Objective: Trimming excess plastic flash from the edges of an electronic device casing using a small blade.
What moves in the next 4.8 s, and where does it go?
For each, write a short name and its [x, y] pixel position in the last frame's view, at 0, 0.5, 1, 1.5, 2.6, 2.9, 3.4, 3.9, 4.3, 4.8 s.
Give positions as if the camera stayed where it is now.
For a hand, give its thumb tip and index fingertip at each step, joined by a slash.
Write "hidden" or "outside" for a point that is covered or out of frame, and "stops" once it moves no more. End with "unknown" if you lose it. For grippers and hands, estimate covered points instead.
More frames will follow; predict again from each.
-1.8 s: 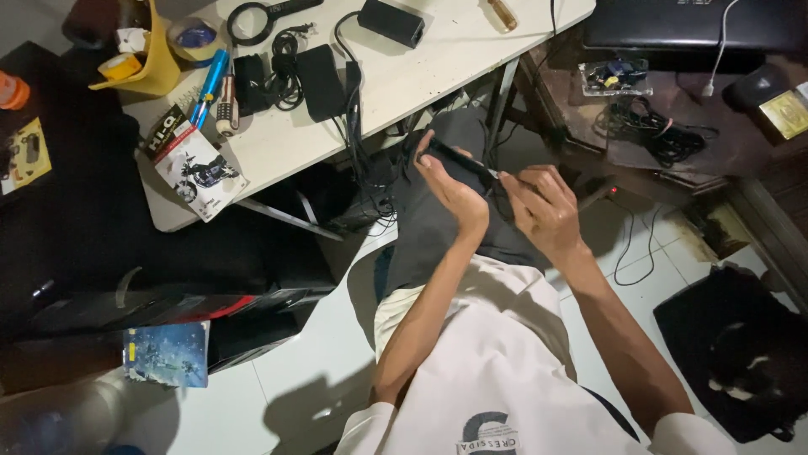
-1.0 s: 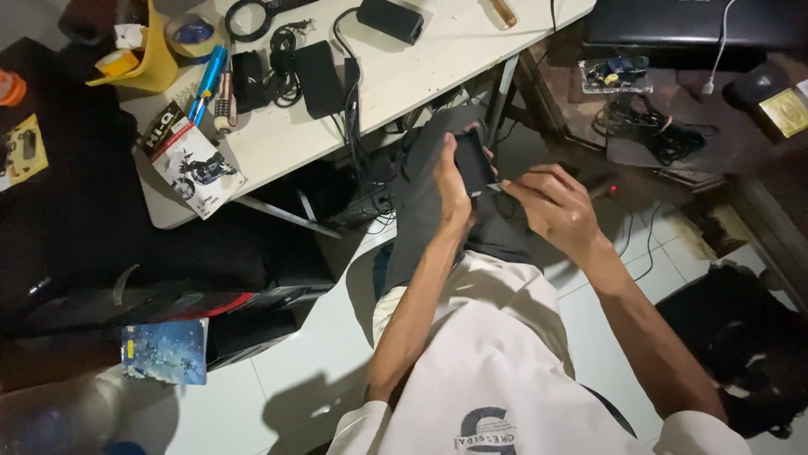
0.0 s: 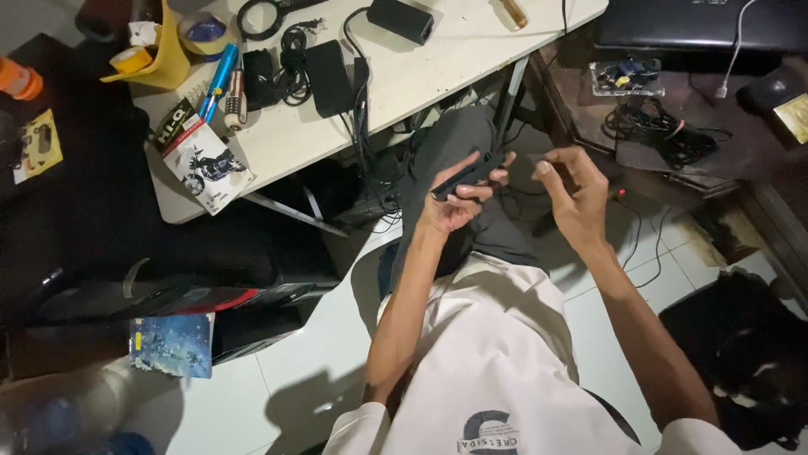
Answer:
black phone-like device casing: [467, 176] [465, 174] [465, 167] [464, 165] [466, 125] [450, 100] [454, 79] [453, 84] stops
small metal blade: [537, 174] [492, 180] [481, 176] [487, 168] [553, 136] [562, 135] [541, 141] stops
left hand: [475, 148]/[496, 159] [469, 153]/[483, 171] [477, 135]/[484, 161] [468, 135]/[479, 153] [407, 131]/[471, 127] [401, 93]/[472, 83] [406, 69]/[475, 66] [405, 72]/[468, 79] [407, 75]/[470, 78] [407, 79]/[470, 82]
right hand: [544, 162]/[540, 160] [501, 177]/[502, 180] [493, 183]/[489, 180] [493, 170]/[496, 169] [561, 139]/[567, 142] [562, 140]/[565, 145] [546, 142]/[550, 147] [547, 144]/[549, 147] stops

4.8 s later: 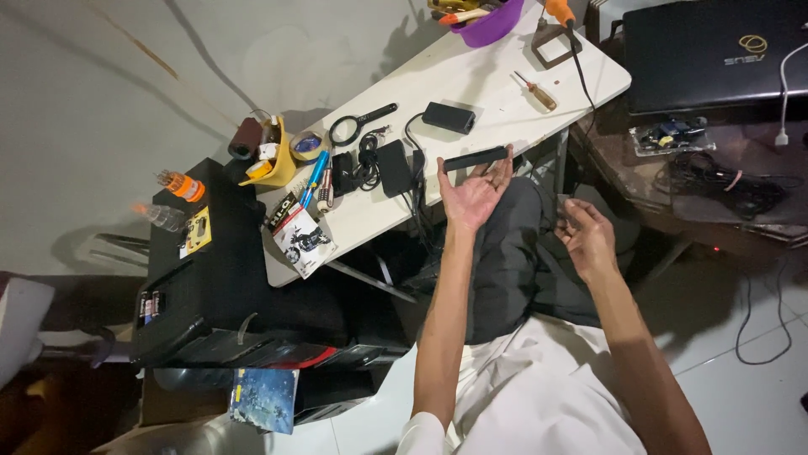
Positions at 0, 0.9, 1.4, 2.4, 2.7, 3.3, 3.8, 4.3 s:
black phone-like device casing: [476, 159] [481, 186] [479, 202] [478, 211] stops
small metal blade: [563, 201] [526, 194] [488, 205] [492, 193] [493, 197] [500, 194] [505, 191] [494, 196]
left hand: [438, 154]/[489, 153] [447, 181]/[481, 156] [459, 197]/[481, 176] [456, 208]/[475, 178] [453, 210]/[474, 182] [450, 208]/[473, 180] [453, 206]/[475, 177] [446, 207]/[477, 203]
right hand: [567, 203]/[570, 206] [531, 205]/[537, 199] [501, 213]/[494, 208] [498, 196]/[505, 209] [500, 201]/[510, 214] [511, 200]/[517, 212] [514, 196]/[518, 208] [504, 206]/[513, 227]

